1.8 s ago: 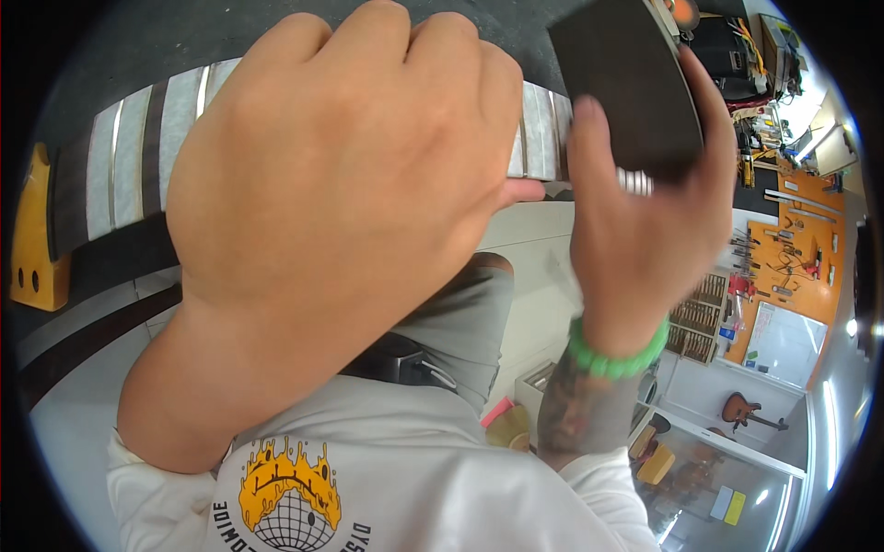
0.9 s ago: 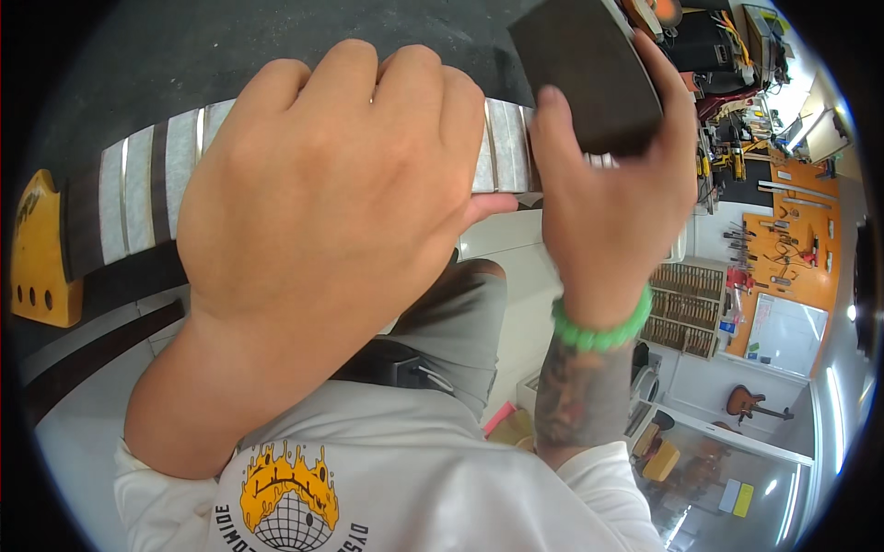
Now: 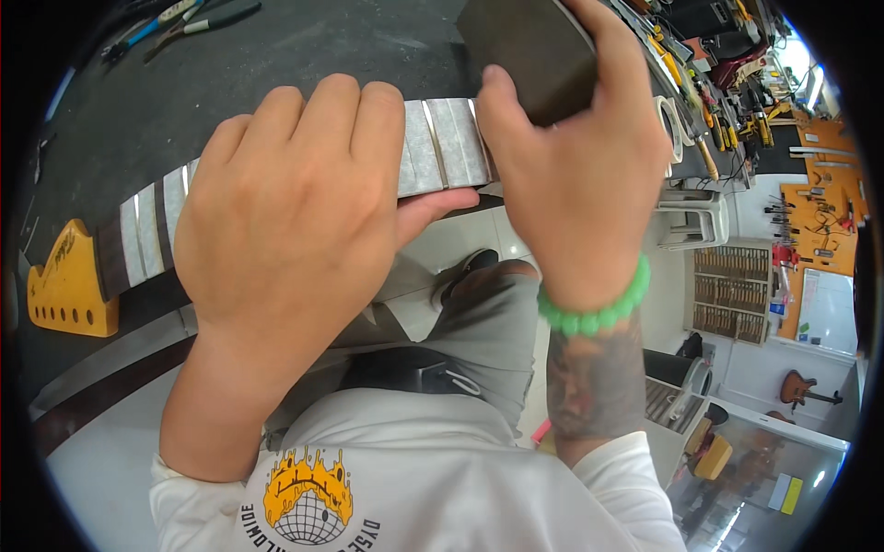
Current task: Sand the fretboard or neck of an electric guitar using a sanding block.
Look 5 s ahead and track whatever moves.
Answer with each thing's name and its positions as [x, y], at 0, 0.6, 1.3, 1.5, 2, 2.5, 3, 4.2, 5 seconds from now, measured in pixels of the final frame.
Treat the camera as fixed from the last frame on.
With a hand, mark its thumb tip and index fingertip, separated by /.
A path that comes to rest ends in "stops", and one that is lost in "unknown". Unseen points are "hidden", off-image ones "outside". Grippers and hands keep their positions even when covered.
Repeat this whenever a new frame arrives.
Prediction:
dark gray sanding block: [532, 52] [611, 88] [612, 254] [615, 256] [580, 234] [591, 225] [594, 261] [630, 237] [579, 134]
left hand: [421, 202]/[361, 113] [413, 197]/[355, 112] [406, 186]/[346, 99] [415, 186]/[355, 97] [423, 196]/[357, 109] [435, 209]/[368, 118] [432, 220]/[370, 123] [478, 207]/[434, 86] [452, 194]/[402, 106]
right hand: [530, 142]/[624, 53] [574, 99]/[683, 51] [575, 298]/[671, 261] [574, 301]/[682, 266] [522, 284]/[633, 256] [543, 262]/[652, 221] [538, 272]/[644, 236] [617, 282]/[678, 235] [551, 173]/[639, 106]

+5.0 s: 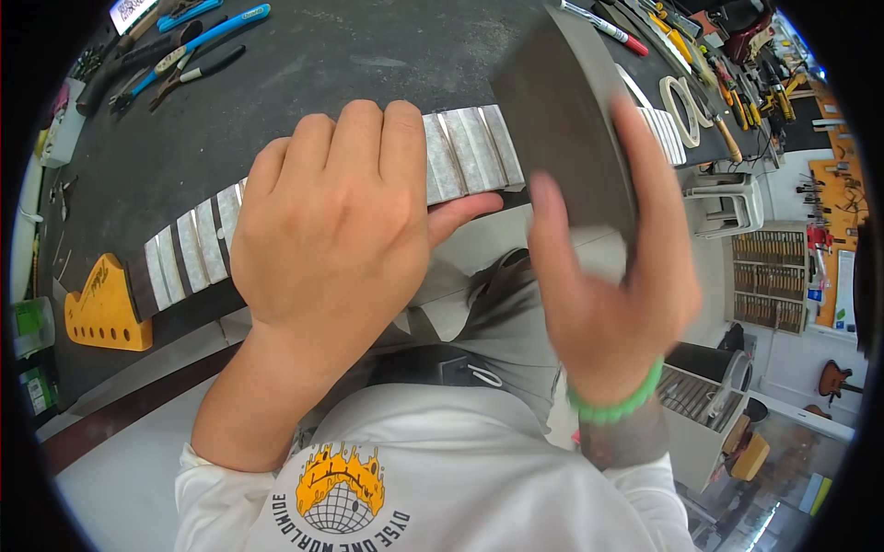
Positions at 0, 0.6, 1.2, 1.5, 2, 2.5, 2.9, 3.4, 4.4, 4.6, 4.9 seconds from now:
dark gray sanding block: [566, 127] [543, 53] [557, 51] [586, 115] [571, 68] [555, 49] [605, 153] [636, 236] [610, 187] [583, 116] [601, 202]
left hand: [453, 200]/[390, 121] [476, 206]/[396, 128] [471, 209]/[407, 127] [466, 210]/[402, 129] [462, 214]/[404, 131] [486, 208]/[412, 123] [466, 200]/[407, 117] [499, 202]/[419, 104] [466, 214]/[398, 131] [465, 212]/[396, 131] [474, 211]/[399, 127]
right hand: [546, 171]/[623, 88] [542, 108]/[595, 15] [535, 94]/[600, 8] [557, 157]/[659, 91] [558, 120]/[637, 36] [547, 94]/[608, 11] [572, 174]/[672, 112] [582, 267]/[707, 232] [569, 207]/[676, 152] [546, 163]/[650, 88] [558, 213]/[671, 176]

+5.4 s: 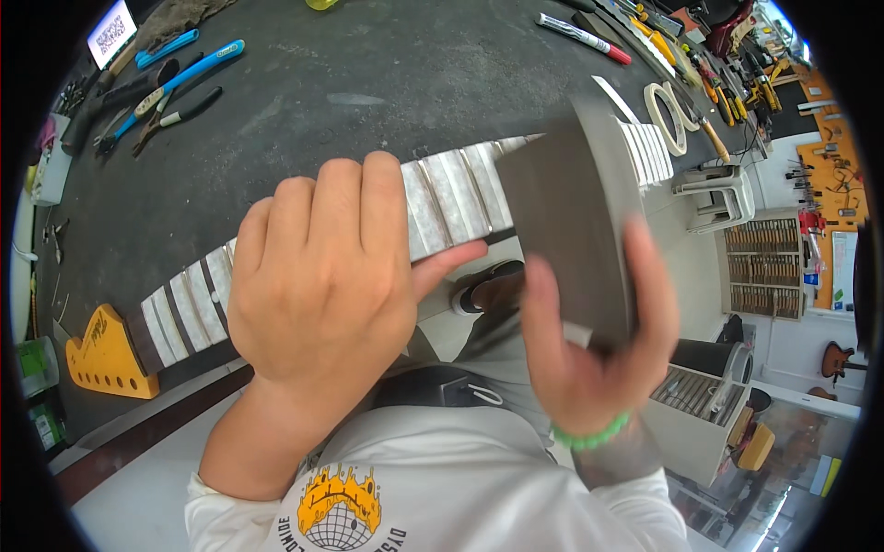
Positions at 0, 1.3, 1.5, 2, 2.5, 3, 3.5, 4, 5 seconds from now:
dark gray sanding block: [573, 221] [530, 101] [585, 211] [584, 208] [595, 216] [573, 196] [657, 122] [602, 207] [482, 71]
left hand: [442, 247]/[371, 165] [470, 259]/[375, 171] [471, 260]/[374, 173] [476, 257]/[377, 168] [465, 249]/[374, 174] [468, 251]/[375, 176] [462, 251]/[374, 168] [439, 260]/[366, 168] [442, 239]/[347, 170]
right hand: [528, 247]/[618, 182] [516, 175]/[597, 73] [536, 254]/[632, 172] [543, 255]/[649, 175] [550, 248]/[661, 184] [533, 230]/[635, 159] [613, 156]/[710, 89] [614, 330]/[648, 180] [526, 164]/outside

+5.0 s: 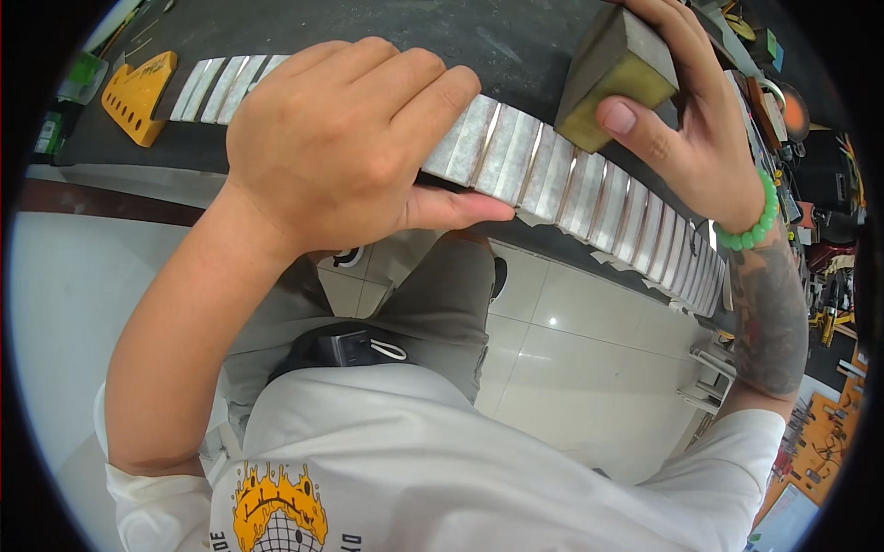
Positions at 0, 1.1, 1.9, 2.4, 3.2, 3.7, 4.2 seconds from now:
dark gray sanding block: [615, 76] [602, 209] [602, 257] [631, 115] [608, 111] [602, 215] [620, 160]
left hand: [480, 199]/[444, 81] [489, 185]/[458, 77] [491, 176]/[468, 77] [487, 178]/[462, 79] [478, 182]/[453, 76] [477, 176]/[453, 67] [489, 184]/[460, 75]
right hand: [602, 175]/outside [557, 219]/[614, 73] [567, 322]/[631, 141] [594, 170]/[641, 34] [533, 165]/outside [564, 195]/[621, 28] [561, 187]/[623, 85]

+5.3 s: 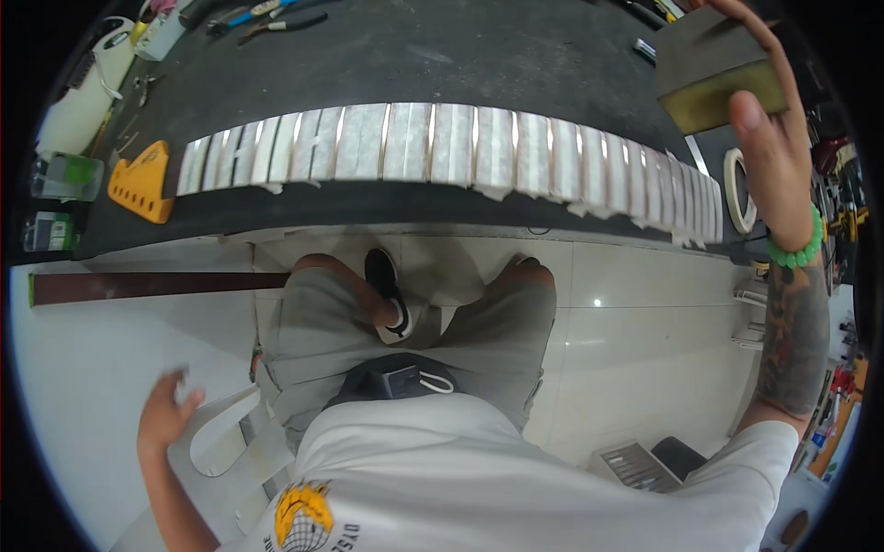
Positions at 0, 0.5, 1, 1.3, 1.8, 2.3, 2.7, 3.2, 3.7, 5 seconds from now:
dark gray sanding block: [716, 69] outside [603, 14] [532, 73] [532, 229] [533, 102] [521, 93] [525, 162] [530, 144] [512, 189]
left hand: [198, 392]/[181, 371] [271, 468]/[270, 488] [324, 426]/[291, 398] [258, 172]/[246, 124] [333, 126]/[321, 123] [338, 116]/[328, 110] [326, 113]/[317, 108] [319, 120]/[311, 118] [322, 125]/[313, 120] [321, 134]/[314, 120]
right hand: [730, 94]/outside outside [613, 78]/outside [523, 102]/outside [531, 288]/[464, 196] [518, 151]/[495, 24] [517, 152]/[483, 24] [532, 228]/[472, 97] [498, 160]/[468, 54] [502, 250]/[460, 99]

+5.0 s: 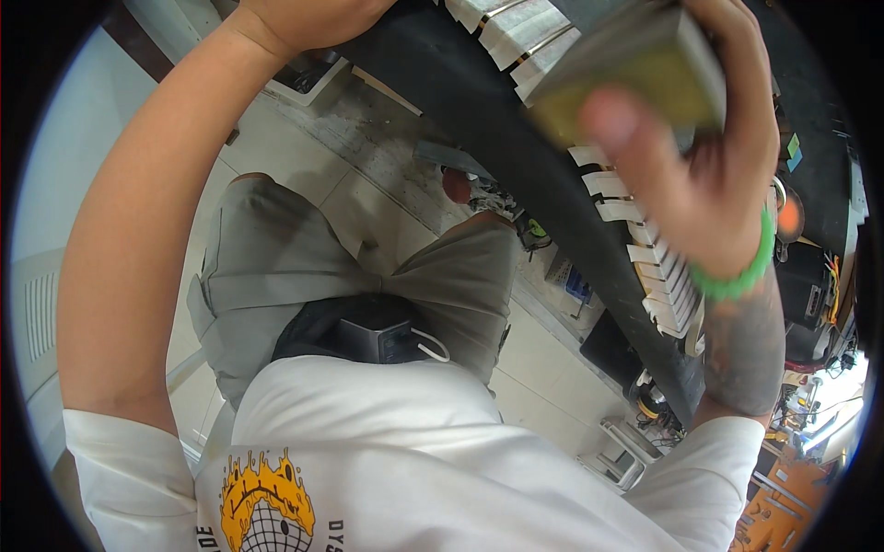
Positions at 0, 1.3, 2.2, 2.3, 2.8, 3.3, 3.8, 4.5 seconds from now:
dark gray sanding block: [633, 76] [667, 45] [607, 131] [653, 85] [673, 53] [619, 113] [648, 72] [695, 42]
right hand: [550, 141]/outside [605, 82]/outside [550, 87]/outside [584, 81]/[671, 1] [596, 73]/outside [559, 94]/outside [558, 68]/outside [681, 21]/[695, 3]

